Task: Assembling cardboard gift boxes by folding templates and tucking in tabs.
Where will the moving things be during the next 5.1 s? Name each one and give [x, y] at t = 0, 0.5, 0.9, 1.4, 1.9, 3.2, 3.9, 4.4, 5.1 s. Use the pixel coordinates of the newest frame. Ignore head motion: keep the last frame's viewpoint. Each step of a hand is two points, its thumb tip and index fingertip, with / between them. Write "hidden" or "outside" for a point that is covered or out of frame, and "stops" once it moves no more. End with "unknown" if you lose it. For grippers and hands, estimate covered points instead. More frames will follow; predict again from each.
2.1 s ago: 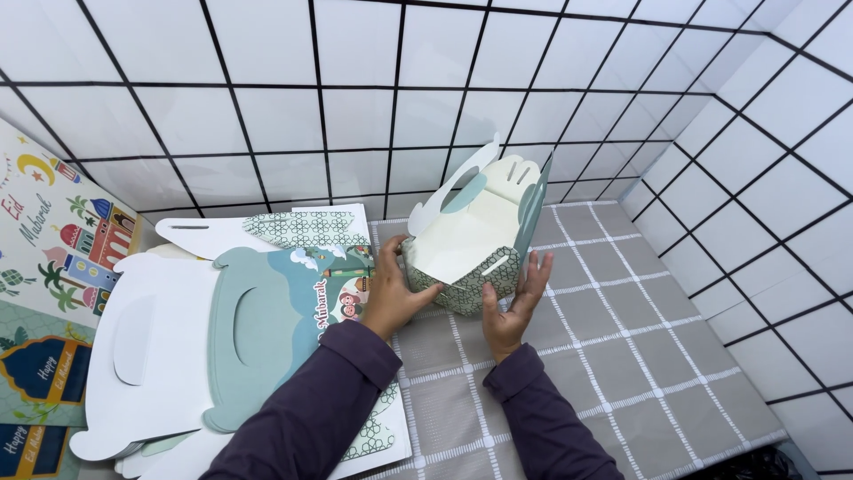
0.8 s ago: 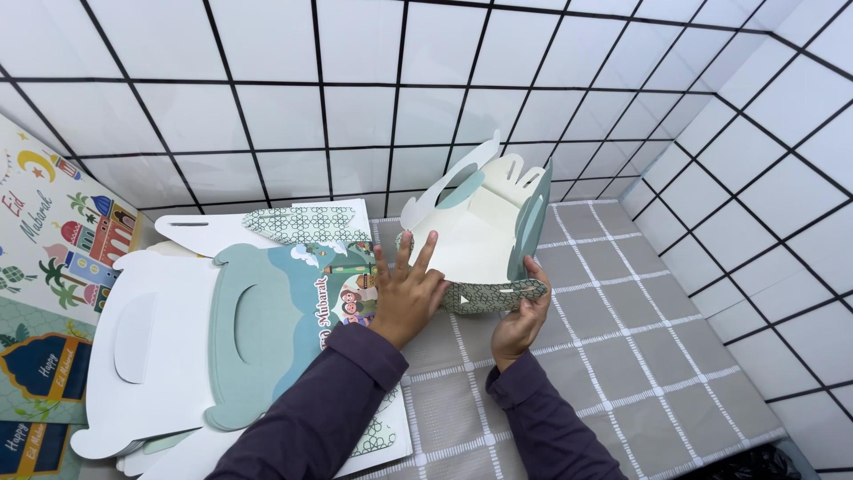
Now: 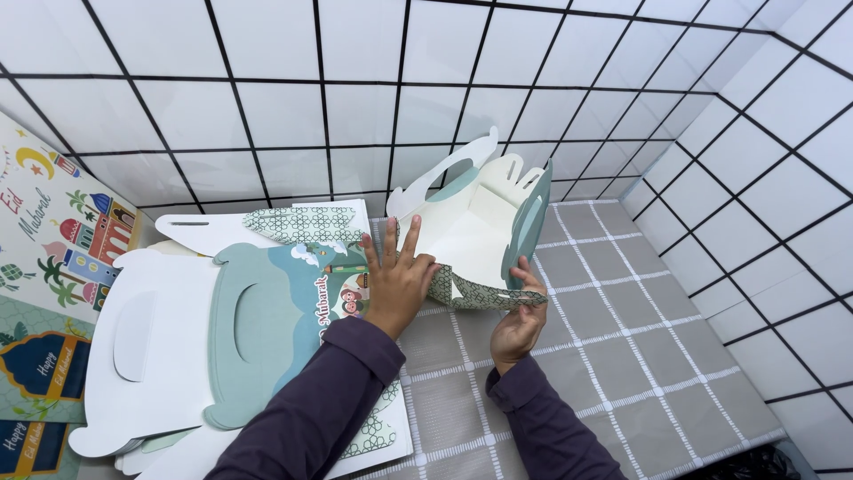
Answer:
left hand: [439, 264]/[429, 261] [433, 262]/[423, 256] [433, 268]/[435, 263] [427, 271]/[431, 270] [424, 273]/[442, 262] [436, 286]/[418, 222] [439, 254]/[408, 234] [442, 251]/[410, 230] [458, 282]/[418, 218]
right hand: [523, 309]/[515, 299] [505, 306]/[492, 301] [445, 303]/[467, 297] [471, 285]/[495, 279] [476, 284]/[503, 274] [462, 288]/[483, 273] [463, 287]/[482, 273] [462, 288]/[481, 273] [448, 303]/[468, 267]

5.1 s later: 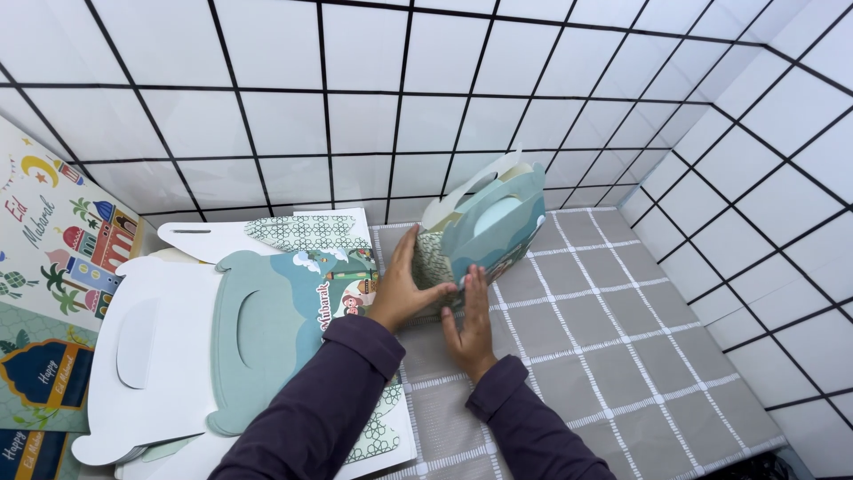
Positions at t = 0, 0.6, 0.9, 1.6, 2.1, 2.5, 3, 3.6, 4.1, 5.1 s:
teal Eid Mubarak cardboard gift box: [477, 240] [466, 247] [465, 252] [465, 257] [467, 259] [466, 260] [464, 258] [458, 243] [461, 249] [459, 253]
left hand: [457, 288]/[417, 225] [425, 271]/[391, 210] [417, 264]/[394, 215] [412, 252]/[389, 225] [409, 251]/[386, 232] [411, 252]/[388, 235] [411, 249]/[384, 229] [402, 211]/[381, 200] [403, 219]/[392, 209] [399, 220]/[397, 208]
right hand: [447, 309]/[468, 274] [463, 301]/[487, 269] [497, 282]/[539, 266] [517, 277]/[538, 264] [524, 278]/[536, 266] [526, 277]/[535, 265] [524, 275]/[533, 264] [513, 271]/[524, 262] [569, 216]/[540, 189] [526, 217]/[539, 217]

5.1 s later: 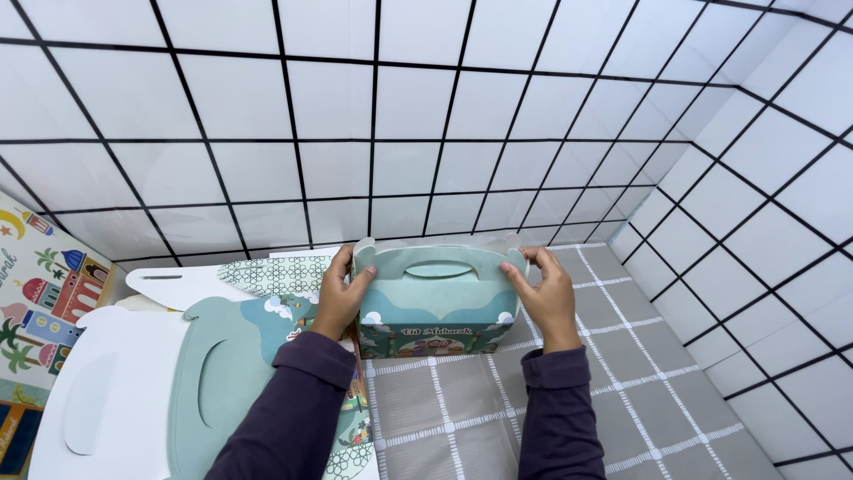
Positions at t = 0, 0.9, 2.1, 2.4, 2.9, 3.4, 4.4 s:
left hand: [374, 268]/[372, 255] [381, 276]/[379, 268] [443, 287]/[431, 263] [461, 287]/[425, 246] [450, 286]/[432, 251] stops
right hand: [504, 264]/[517, 264] [523, 247]/[532, 239] [452, 291]/[459, 260] [453, 295]/[459, 263] [459, 328]/[462, 276] [453, 330]/[460, 274] [448, 327]/[459, 275]

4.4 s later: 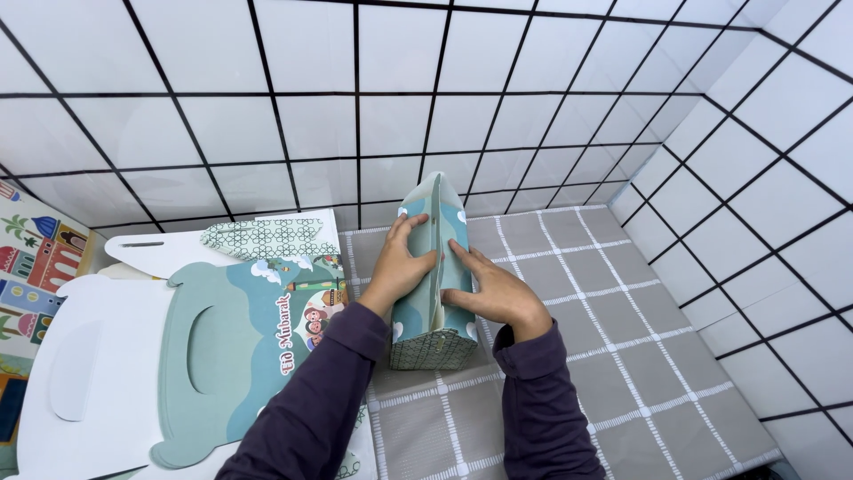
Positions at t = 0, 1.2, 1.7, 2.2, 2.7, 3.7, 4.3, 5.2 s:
teal Eid Mubarak cardboard gift box: [432, 280] [430, 279] [438, 283] stops
left hand: [435, 253]/[425, 216] [435, 247]/[429, 218] [451, 258]/[431, 218] [435, 251]/[424, 217] [443, 254]/[434, 217] [436, 245]/[445, 224] [443, 251]/[452, 222] [438, 252]/[451, 237]
right hand: [437, 294]/[451, 240] [435, 291]/[453, 238] [436, 259]/[437, 254] [460, 234]/[454, 253] [454, 242]/[450, 259] [458, 237]/[456, 218] [458, 247]/[452, 251] [480, 347]/[473, 319]

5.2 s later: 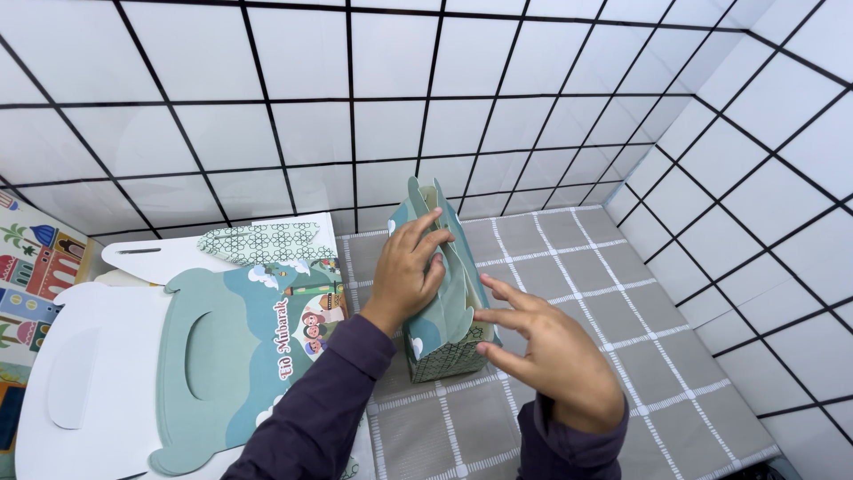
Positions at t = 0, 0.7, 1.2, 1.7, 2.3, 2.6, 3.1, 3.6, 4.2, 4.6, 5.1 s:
teal Eid Mubarak cardboard gift box: [441, 289] [447, 294] [444, 294] [459, 300] [473, 291] stops
left hand: [436, 255]/[449, 239] [457, 268]/[450, 247] [461, 260]/[443, 251] [449, 259]/[434, 245] [422, 264]/[425, 240] [426, 265]/[424, 248] [422, 272]/[414, 252] [410, 260]/[413, 250] [406, 256]/[417, 243] [407, 259]/[412, 257] [413, 263]/[413, 257]
right hand: [479, 348]/[472, 321] [495, 351]/[491, 353] [518, 315]/[528, 293] [533, 280]/[524, 270] [551, 253]/[541, 244] [497, 254]/[495, 239] [459, 255]/[459, 252] [471, 250]/[473, 245] [469, 250]/[471, 248] [468, 253]/[468, 253] [468, 255]/[469, 256]

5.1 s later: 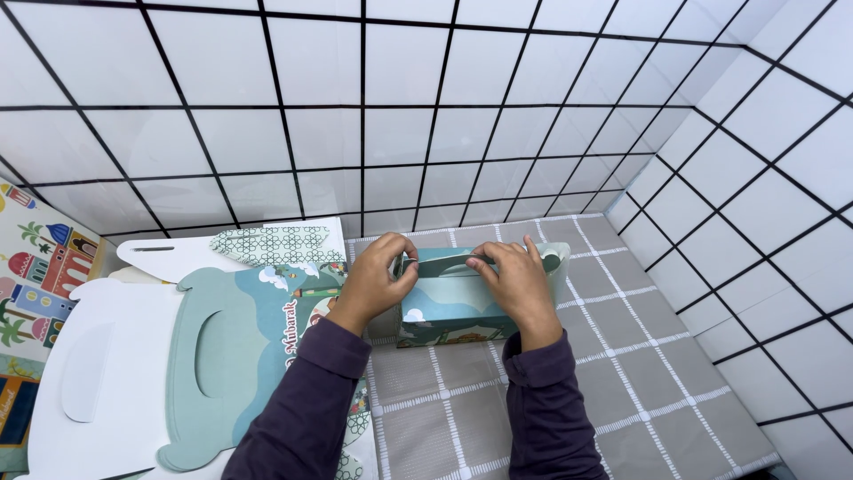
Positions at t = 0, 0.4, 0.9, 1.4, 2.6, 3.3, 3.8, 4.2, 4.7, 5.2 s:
left hand: [416, 266]/[415, 261] [413, 265]/[411, 260] [417, 264]/[417, 261] [409, 260]/[415, 253] [440, 270]/[443, 249] [437, 275]/[442, 251] [430, 263]/[435, 249] [430, 268]/[424, 246] [421, 253]/[422, 245] [416, 246]/[415, 244]
right hand: [470, 259]/[470, 260] [473, 259]/[472, 257] [435, 266]/[435, 255] [424, 269]/[423, 265] [442, 285]/[446, 286] [437, 293]/[443, 258] [439, 274]/[437, 245] [446, 256]/[444, 235] [446, 257]/[441, 242] [447, 256]/[442, 242]

